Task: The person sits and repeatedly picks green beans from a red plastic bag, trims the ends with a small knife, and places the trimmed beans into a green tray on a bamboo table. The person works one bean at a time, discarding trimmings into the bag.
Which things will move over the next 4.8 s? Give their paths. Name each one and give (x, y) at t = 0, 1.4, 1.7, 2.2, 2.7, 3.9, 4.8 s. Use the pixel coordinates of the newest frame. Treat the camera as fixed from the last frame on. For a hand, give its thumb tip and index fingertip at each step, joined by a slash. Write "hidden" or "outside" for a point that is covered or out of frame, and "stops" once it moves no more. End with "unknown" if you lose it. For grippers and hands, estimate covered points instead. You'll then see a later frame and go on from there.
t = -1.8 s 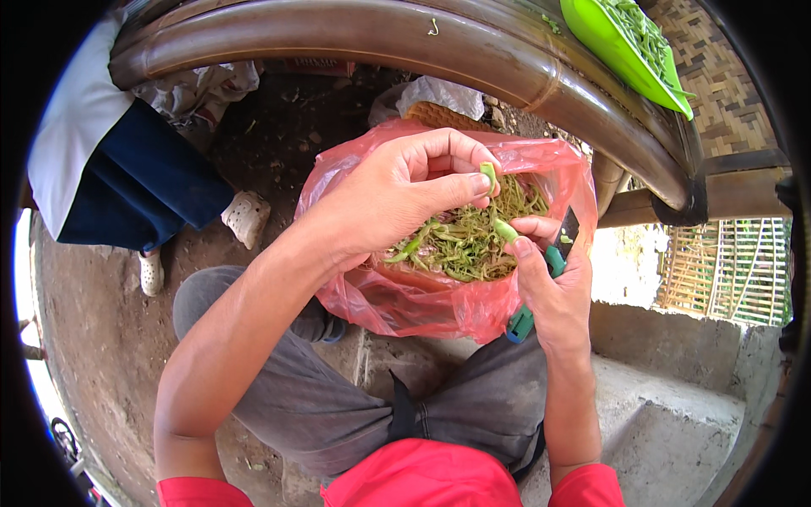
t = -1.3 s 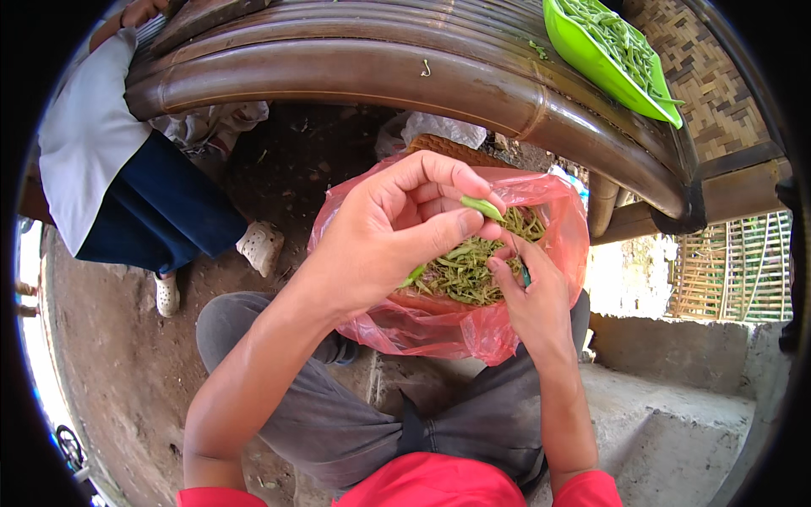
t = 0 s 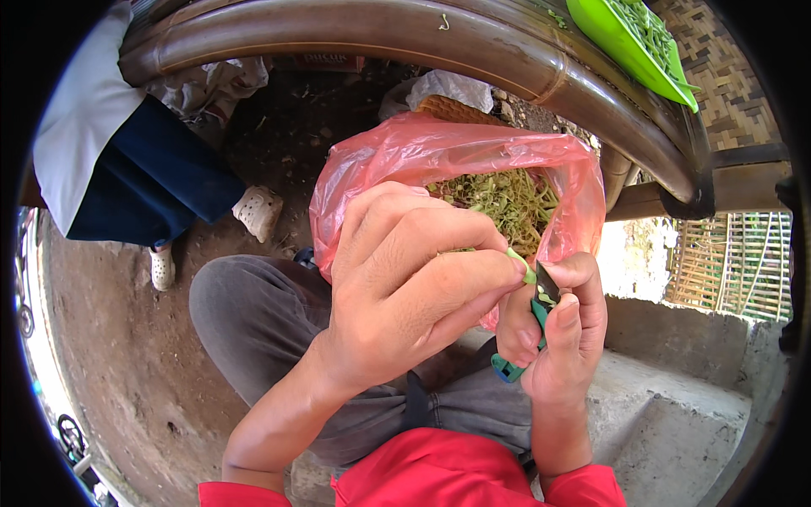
green utility knife: (541, 312) (512, 236) (515, 213) (537, 240) (555, 279) (552, 273) (540, 284)
short green bean: (521, 265) (631, 77) hidden hidden hidden hidden hidden
short green bean: hidden hidden hidden hidden (492, 216) (517, 257) (519, 260)
left hand: (485, 272)/(501, 267) (615, 79)/(616, 61) (661, 19)/outside (455, 216)/(457, 201) (480, 230)/(484, 205) (502, 266)/(510, 251) (492, 260)/(507, 251)
right hand: (572, 309)/(530, 267) (499, 227)/(504, 220) (509, 205)/(519, 210) (517, 223)/(528, 207) (564, 251)/(542, 201) (560, 278)/(545, 233) (533, 299)/(529, 257)

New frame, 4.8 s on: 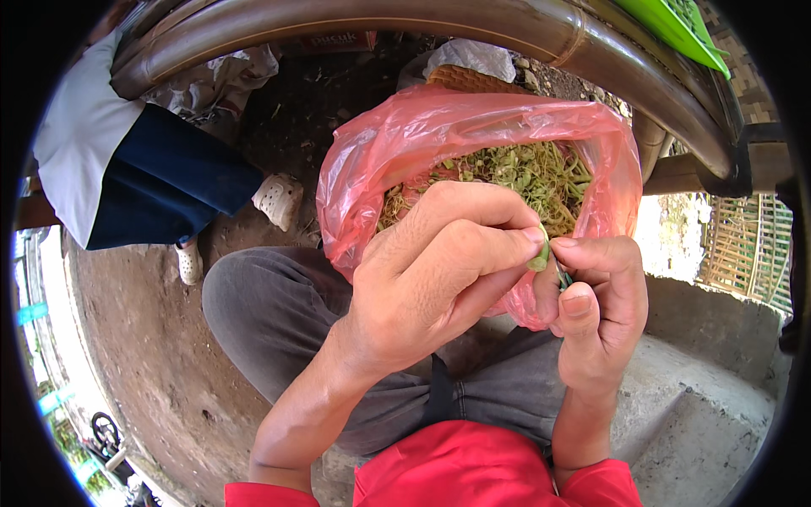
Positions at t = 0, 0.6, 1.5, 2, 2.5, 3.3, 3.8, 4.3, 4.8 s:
green utility knife: (565, 281) (561, 276) (565, 274) (556, 310) (555, 300) (552, 285) (568, 293) (579, 273) (586, 229)
red plastic bag: (479, 180) (479, 180) (479, 180) (479, 180) (479, 180) (479, 180) (479, 180) (479, 180) (485, 205)
short green bean: (541, 252) (531, 265) (526, 228) (537, 234) (539, 235) (529, 224) (542, 237) (544, 248) (487, 182)
left hand: (511, 250)/(523, 245) (523, 271)/(527, 245) (525, 255)/(535, 211) (515, 259)/(515, 245) (504, 243)/(514, 249) (505, 237)/(508, 245) (511, 242)/(522, 254) (526, 259)/(522, 252) (466, 198)/(472, 180)
right hand: (557, 301)/(553, 248) (568, 198)/(554, 169) (572, 295)/(568, 193) (566, 330)/(548, 222) (557, 328)/(548, 240) (560, 290)/(542, 238) (606, 261)/(550, 241) (610, 230)/(560, 209) (573, 179)/(564, 157)

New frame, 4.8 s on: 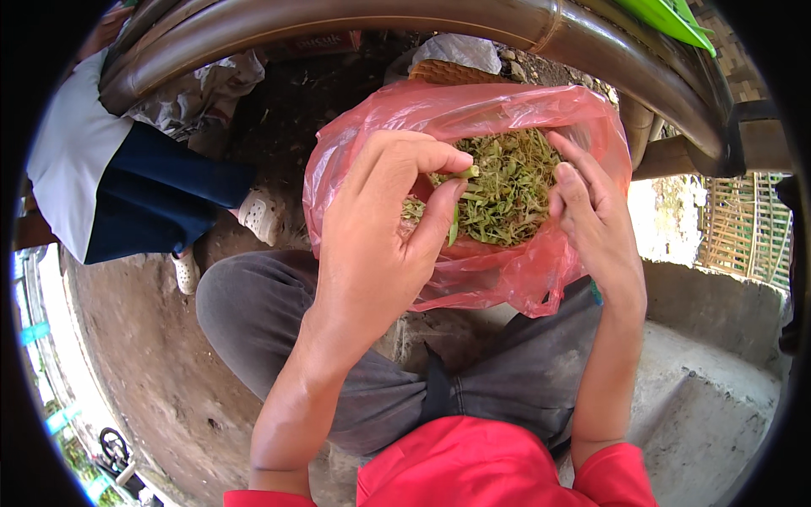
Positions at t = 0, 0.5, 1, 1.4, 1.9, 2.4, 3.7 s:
green utility knife: (574, 214) (577, 192) (616, 193) (630, 192) (635, 183) (631, 209) (646, 241)
red plastic bag: (471, 196) (474, 191) (478, 200) (511, 195) (520, 182) (503, 194) (494, 180)
short green bean: (466, 171) (496, 171) (527, 171) (551, 173) hidden hidden hidden
left hand: (447, 189)/(450, 170) (460, 122)/(477, 92) (463, 164)/(461, 150) (532, 180)/(533, 159) (733, 91)/(713, 69) (532, 196)/(542, 176) (562, 190)/(557, 170)
right hand: (558, 165)/(549, 144) (567, 198)/(568, 174) (599, 192)/(600, 163) (609, 179)/(620, 152) (616, 172)/(636, 131) (606, 220)/(631, 161) (692, 147)/(639, 123)

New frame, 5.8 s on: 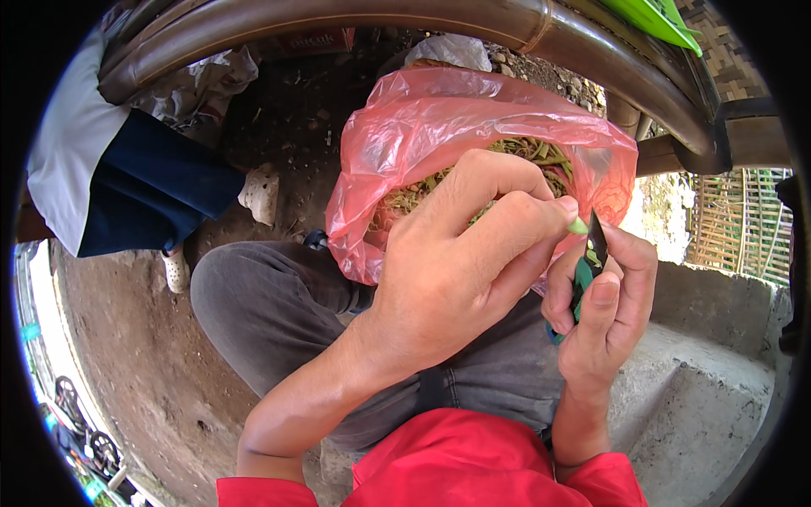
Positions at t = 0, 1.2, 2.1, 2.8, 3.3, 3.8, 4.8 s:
green utility knife: (583, 278) (626, 243) (592, 254) (575, 275) (579, 284) (596, 265) (572, 197)
red plastic bag: (479, 171) (479, 171) (479, 171) (479, 171) (479, 171) (479, 171) (491, 189)
curved green bean: (575, 224) (580, 243) (548, 208) (553, 208) (555, 213) (573, 244) hidden
left hand: (544, 227)/(561, 214) (547, 246)/(578, 239) (532, 228)/(550, 200) (519, 208)/(536, 202) (523, 215)/(542, 213) (557, 259)/(565, 243) unknown
right hand: (611, 290)/(582, 219) (662, 207)/(634, 185) (618, 256)/(579, 181) (607, 271)/(562, 198) (616, 284)/(560, 207) (633, 253)/(583, 187) (567, 191)/(572, 193)

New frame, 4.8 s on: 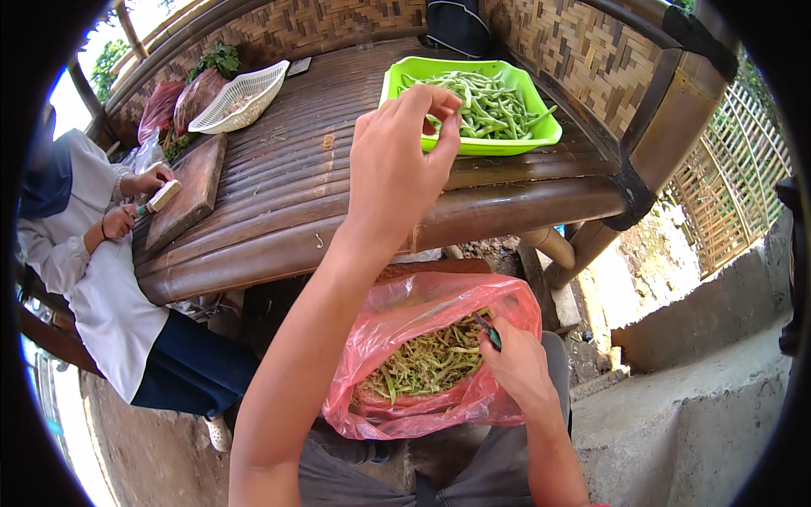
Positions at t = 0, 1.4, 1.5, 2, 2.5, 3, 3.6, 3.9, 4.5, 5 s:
green utility knife: (494, 338) (517, 349) (507, 351) (522, 305) (525, 302) (538, 300) (473, 398) (452, 404) (452, 418) (440, 426)
red plastic bag: (433, 355) (436, 358) (430, 359) (432, 355) (435, 350) (439, 347) (405, 352) stops
yellowish bean pod: hidden (450, 318) (428, 312) hidden hidden hidden hidden hidden hidden hidden
long green bean: hidden hidden hidden hidden hidden hidden (439, 384) (431, 387) (419, 386) (414, 384)
left hand: (447, 126)/(439, 108) (443, 334)/(440, 319) (423, 327)/(418, 312) (424, 328)/(446, 311) (464, 304)/(471, 289) (472, 319)/(472, 308) (429, 397)/(435, 379) (418, 399)/(422, 385) (413, 403)/(419, 392) (411, 403)/(410, 392)
right hand: (486, 337)/(496, 335) (496, 340)/(500, 327) (488, 346)/(494, 330) (504, 300)/(513, 275) (506, 295)/(518, 264) (520, 294)/(531, 265) (477, 381)/(457, 349) (451, 405)/(444, 371) (461, 413)/(446, 393) (447, 406)/(431, 394)

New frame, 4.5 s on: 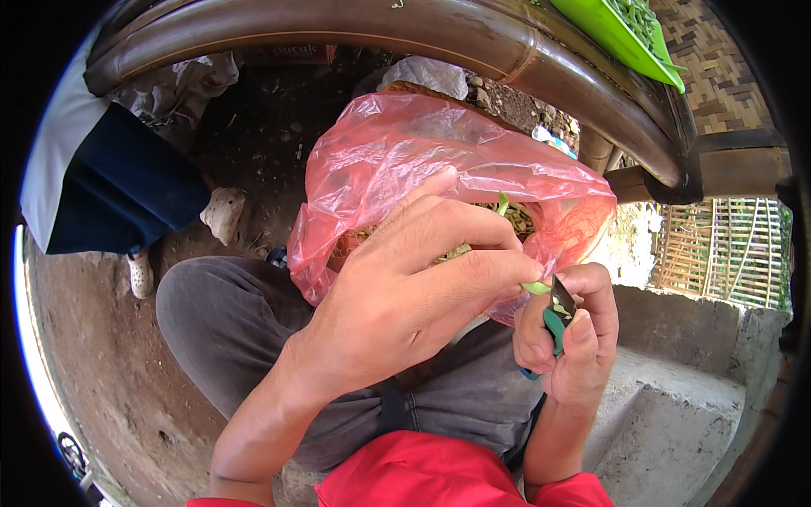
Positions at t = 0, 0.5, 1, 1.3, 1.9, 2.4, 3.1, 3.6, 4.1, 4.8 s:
green utility knife: (553, 324) (541, 335) (544, 340) (559, 337) (630, 303) (586, 295) (566, 296) (522, 299) (516, 297) (524, 314)
long green bean: (517, 257) (519, 253) (519, 246) (524, 261) (531, 270) (519, 254) (519, 265) (464, 257) (503, 245) (512, 265)
left hand: (486, 283)/(522, 269) (488, 282)/(522, 266) (494, 292)/(507, 281) (499, 309)/(512, 296) (507, 307)/(517, 295) (482, 288)/(475, 269) (474, 266)/(497, 254) (465, 253)/(483, 246) (459, 249)/(478, 245) (468, 256)/(485, 256)
right hand: (582, 322)/(544, 281) (583, 308)/(524, 276) (588, 328)/(531, 290) (606, 317)/(549, 277) (682, 264)/(649, 221) (612, 282)/(558, 227) (511, 277)/(524, 243) (547, 298)/(514, 222) (536, 284)/(516, 230) (555, 288)/(519, 247)

